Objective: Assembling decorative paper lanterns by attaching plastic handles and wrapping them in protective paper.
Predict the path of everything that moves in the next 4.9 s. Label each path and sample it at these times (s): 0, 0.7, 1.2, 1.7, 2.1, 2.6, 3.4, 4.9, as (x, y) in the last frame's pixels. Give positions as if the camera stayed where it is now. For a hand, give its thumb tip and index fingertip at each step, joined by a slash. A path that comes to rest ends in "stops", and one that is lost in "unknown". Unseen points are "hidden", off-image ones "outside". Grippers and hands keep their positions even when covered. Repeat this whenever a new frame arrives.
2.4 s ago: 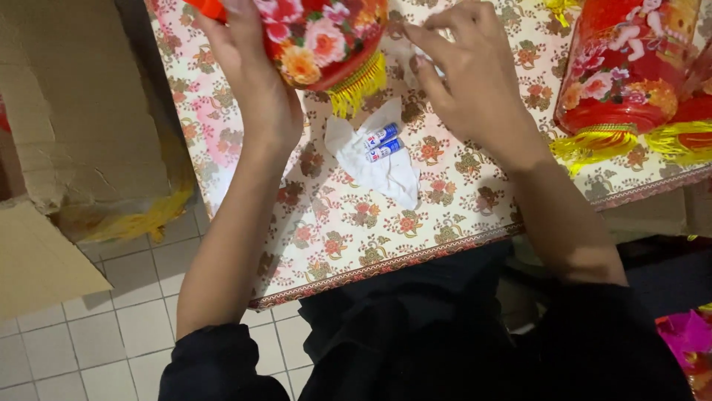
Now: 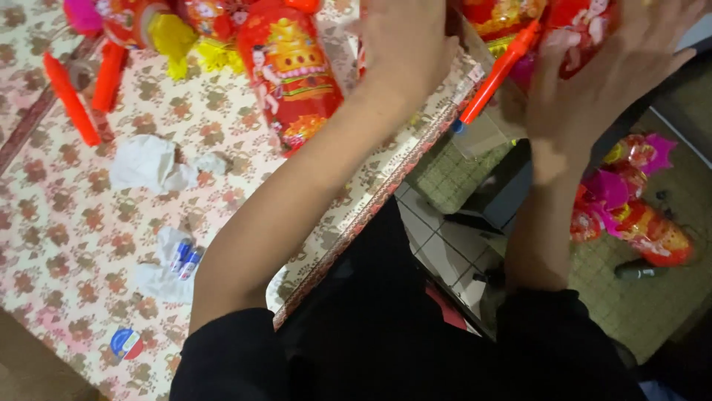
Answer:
red floral lantern with yellow tassel and orange handle: (578, 33) (583, 41) (587, 47) (585, 39) (583, 33) (587, 30) (499, 124) hidden
red floral lantern with yellow tassel and orange handle: (389, 33) (430, 33) (466, 34) (448, 20) (440, 25) (377, 35) (35, 193) (42, 253)

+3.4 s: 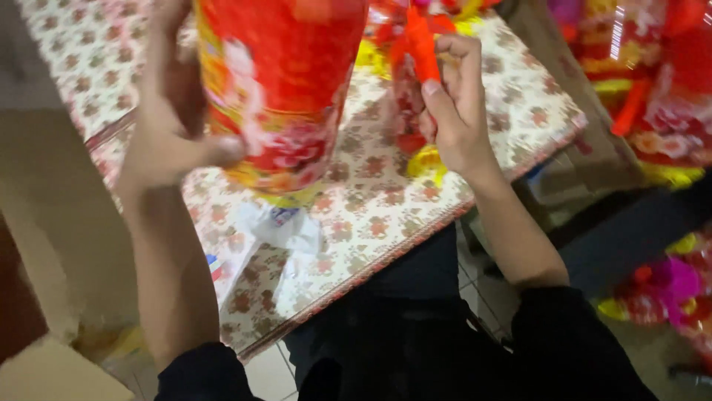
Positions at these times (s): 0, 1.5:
red floral lantern with yellow tassel and orange handle: (278, 89) (177, 164)
left hand: (240, 139)/outside (262, 166)/(251, 154)
right hand: (429, 78)/(429, 56) (267, 166)/(264, 159)

